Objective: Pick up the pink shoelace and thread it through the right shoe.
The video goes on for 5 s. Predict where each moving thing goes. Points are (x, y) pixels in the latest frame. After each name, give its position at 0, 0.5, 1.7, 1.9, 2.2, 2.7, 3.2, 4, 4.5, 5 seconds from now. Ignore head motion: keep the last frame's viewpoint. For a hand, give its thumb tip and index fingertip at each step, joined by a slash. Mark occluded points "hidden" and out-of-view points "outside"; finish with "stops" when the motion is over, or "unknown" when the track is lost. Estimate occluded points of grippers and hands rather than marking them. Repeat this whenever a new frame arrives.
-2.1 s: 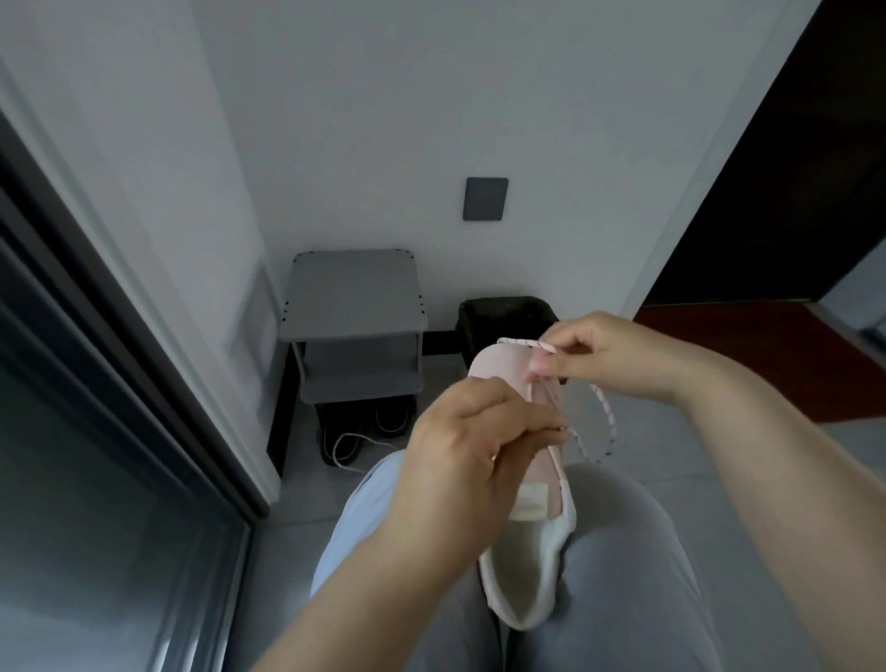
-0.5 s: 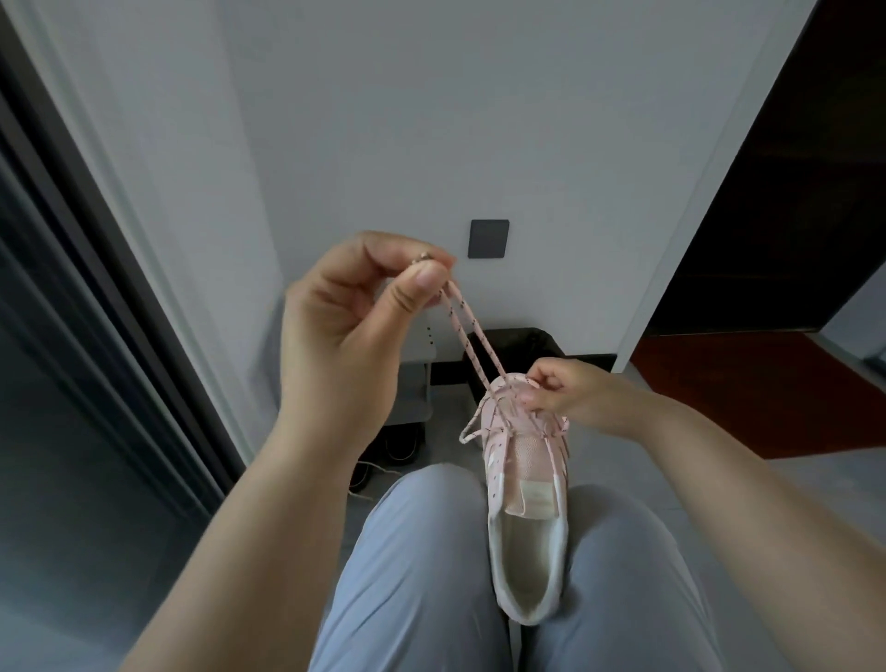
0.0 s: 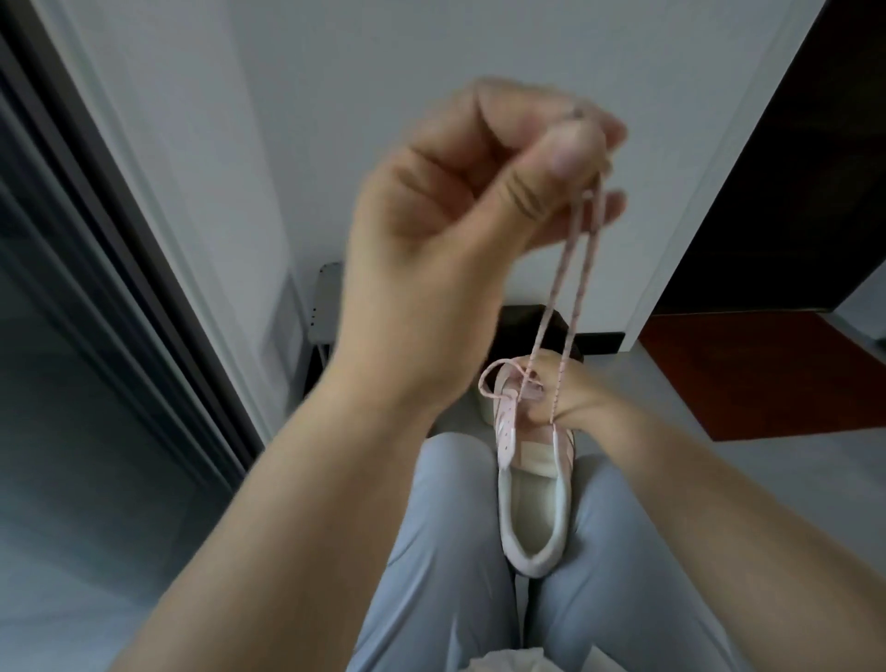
pink patterned shoelace: (469, 360) (447, 397) (533, 416) (531, 430) (530, 433) (530, 452) (509, 468) (529, 396) (556, 380) (550, 389)

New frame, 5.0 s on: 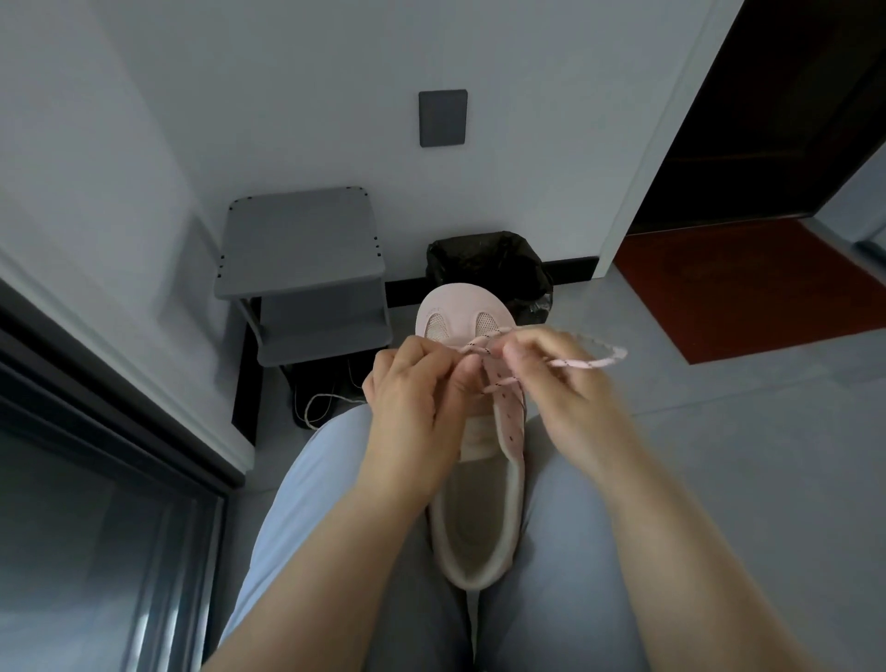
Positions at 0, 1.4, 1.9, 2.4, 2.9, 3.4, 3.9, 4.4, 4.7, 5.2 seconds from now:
pink patterned shoelace: (498, 339) (495, 342) (483, 352) (450, 365) (443, 378) (461, 373) (447, 368) (410, 343) (441, 360) (472, 360)
pink sneaker: (478, 430) (484, 435) (477, 437) (469, 435) (476, 435) (476, 435) (469, 440) (458, 441) stops
left hand: (474, 354)/(479, 383) (508, 382)/(499, 359) (468, 387)/(471, 383) (256, 344)/(255, 356) (144, 371)/(156, 321) (393, 360)/(397, 338) (414, 364)/(413, 375) (388, 311)/(405, 285) (351, 343)/(368, 328) (460, 346)/(468, 334)
right hand: (501, 348)/(490, 357) (511, 365)/(507, 370) (465, 408)/(505, 389) (555, 331)/(563, 393) (485, 400)/(510, 362) (499, 400)/(503, 362) (476, 393)/(474, 383) (413, 372)/(391, 378) (532, 346)/(516, 343) (434, 363)/(418, 357)

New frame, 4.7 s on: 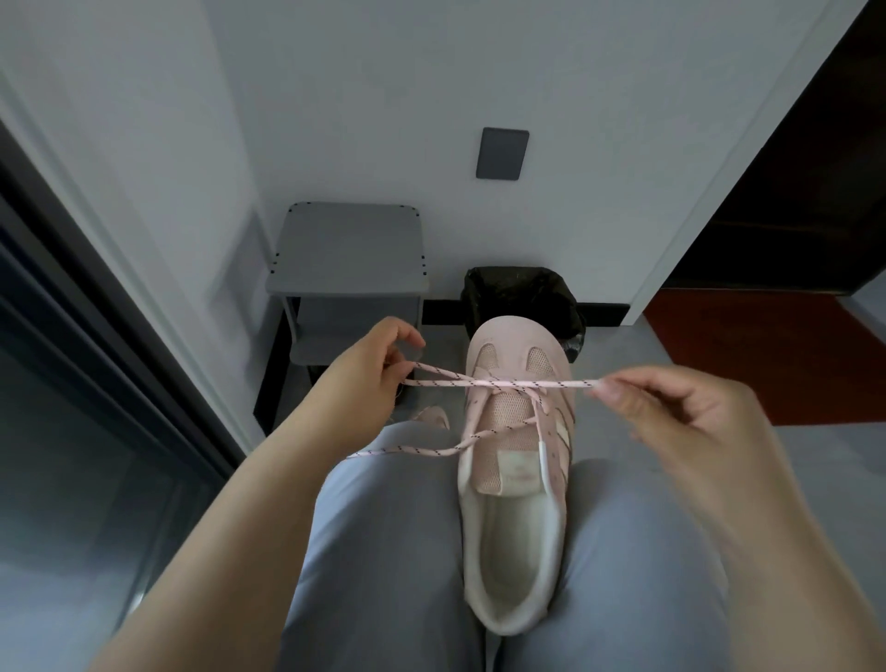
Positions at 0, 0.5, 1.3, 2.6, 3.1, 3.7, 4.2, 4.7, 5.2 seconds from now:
pink patterned shoelace: (498, 385) (533, 390) (484, 386) (499, 394) (506, 398) (515, 402) (526, 398) (534, 403) (531, 396)
left hand: (405, 355)/(423, 343) (527, 375)/(528, 364) (447, 393)/(477, 376) (510, 436)/(471, 364) unknown
right hand: (602, 385)/(585, 380) (493, 387)/(481, 379) (494, 411)/(495, 407) (514, 413)/(537, 407) unknown

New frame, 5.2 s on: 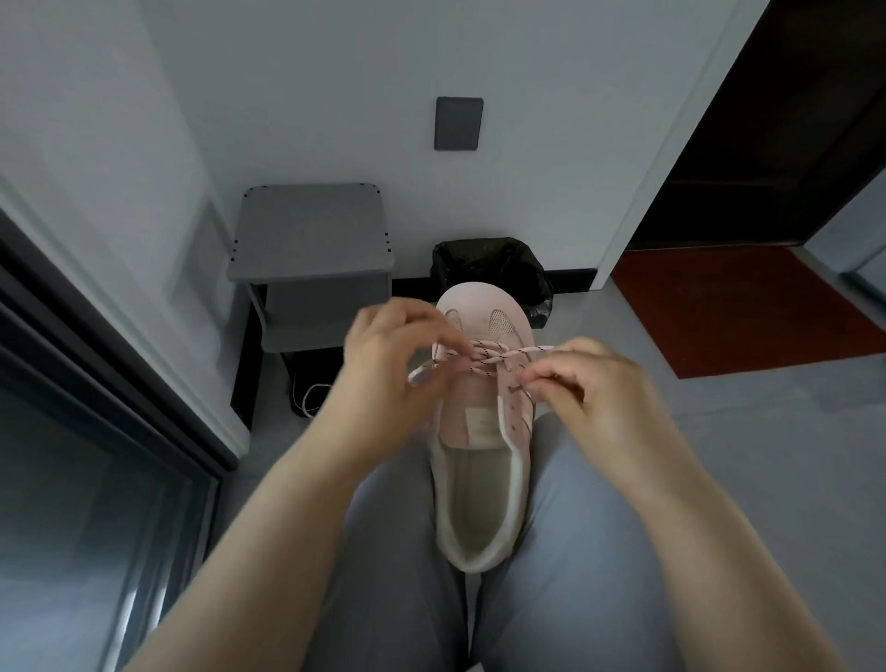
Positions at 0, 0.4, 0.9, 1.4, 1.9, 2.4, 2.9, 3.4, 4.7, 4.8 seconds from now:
pink patterned shoelace: (491, 355) (495, 353) (483, 354) (459, 373) (462, 371) (464, 370) (450, 353) (456, 349) (445, 363) (447, 363)
left hand: (467, 357)/(473, 348) (511, 394)/(508, 377) (462, 387)/(462, 391) (183, 308)/(160, 314) (362, 355)/(368, 339) (423, 354)/(439, 373) (431, 322)/(430, 338) (402, 309)/(397, 298) (417, 378)/(425, 378) (416, 379)/(424, 377)
right hand: (528, 383)/(515, 380) (518, 382)/(510, 383) (518, 351)/(548, 371) (502, 404)/(517, 366) (481, 405)/(474, 391) (479, 390)/(491, 412) (448, 374)/(443, 378) (540, 300)/(525, 351) (442, 390)/(436, 371) (441, 389)/(436, 370)

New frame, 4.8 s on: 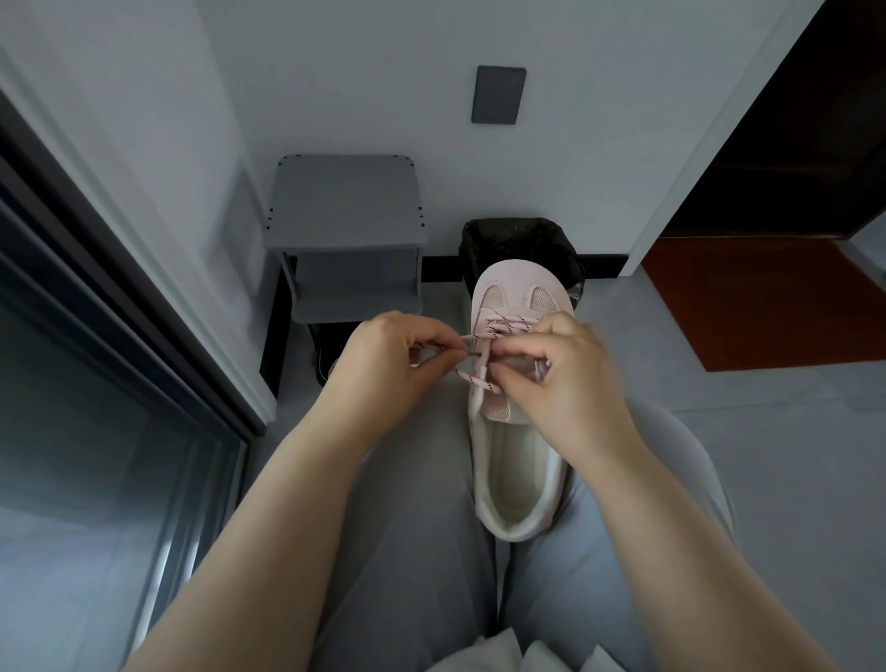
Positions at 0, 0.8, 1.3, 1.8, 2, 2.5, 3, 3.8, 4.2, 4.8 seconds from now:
pink patterned shoelace: (491, 337) (502, 339) (541, 347) (520, 347) (522, 346) (529, 339) (528, 343) (521, 346) (513, 349) (509, 354)
left hand: (459, 351)/(468, 349) (510, 375)/(460, 306) (536, 385)/(503, 295) (512, 376)/(488, 319) (481, 352)/(477, 292) (531, 369)/(531, 356) (554, 385)/(550, 359) (511, 375)/(509, 374) (432, 353)/(430, 356) (383, 340)/(379, 353)
right hand: (484, 362)/(479, 343) (535, 339)/(539, 349) (851, 238)/(860, 257) (542, 365)/(561, 378) (568, 344)/(580, 363) (561, 378)/(553, 356) (565, 383)/(567, 386) (517, 399)/(548, 388) (520, 397)/(551, 386) (533, 349)/(531, 360)

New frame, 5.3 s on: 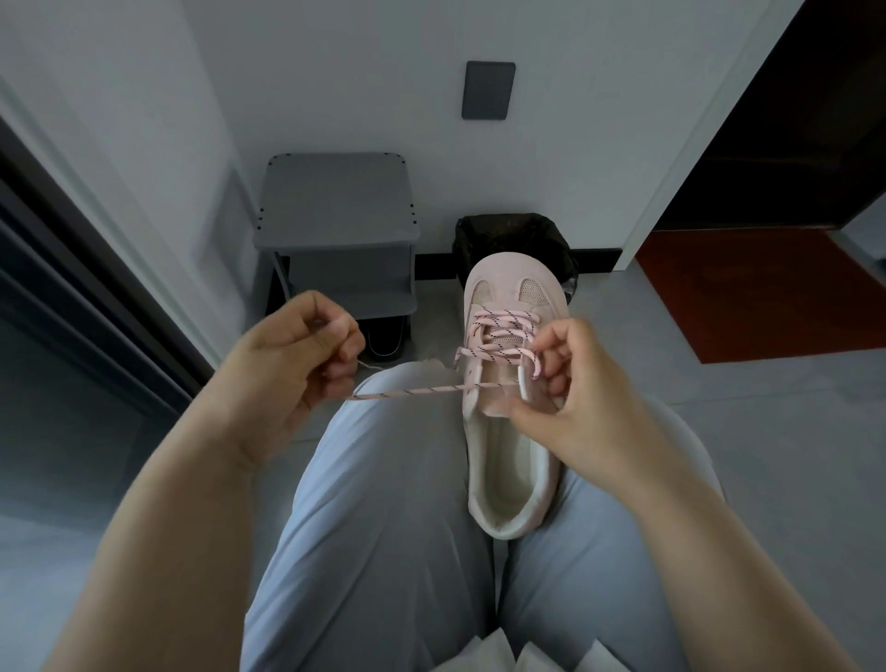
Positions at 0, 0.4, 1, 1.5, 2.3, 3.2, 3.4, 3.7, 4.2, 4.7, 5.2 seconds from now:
pink patterned shoelace: (494, 353) (497, 345) (498, 339) (478, 334) (499, 337) (491, 344) (489, 345) (488, 341) (487, 342) (500, 340) (522, 353)
left hand: (341, 323)/(339, 336) (441, 334)/(455, 306) (468, 342)/(461, 345) (459, 308)/(472, 285) (475, 362)/(487, 357) (442, 369)/(453, 362) (434, 367)/(446, 365) (434, 364)/(445, 359) (450, 370)/(456, 366) (500, 385)/(448, 313) (503, 382)/(492, 313)
right hand: (489, 401)/(530, 352) (499, 384)/(520, 339) (488, 402)/(527, 441) (446, 371)/(454, 381) (478, 374)/(472, 361) (478, 384)/(476, 362) (474, 384)/(476, 359) (467, 384)/(472, 354) (467, 386)/(471, 350) (515, 357)/(519, 365) (820, 271)/(820, 286)

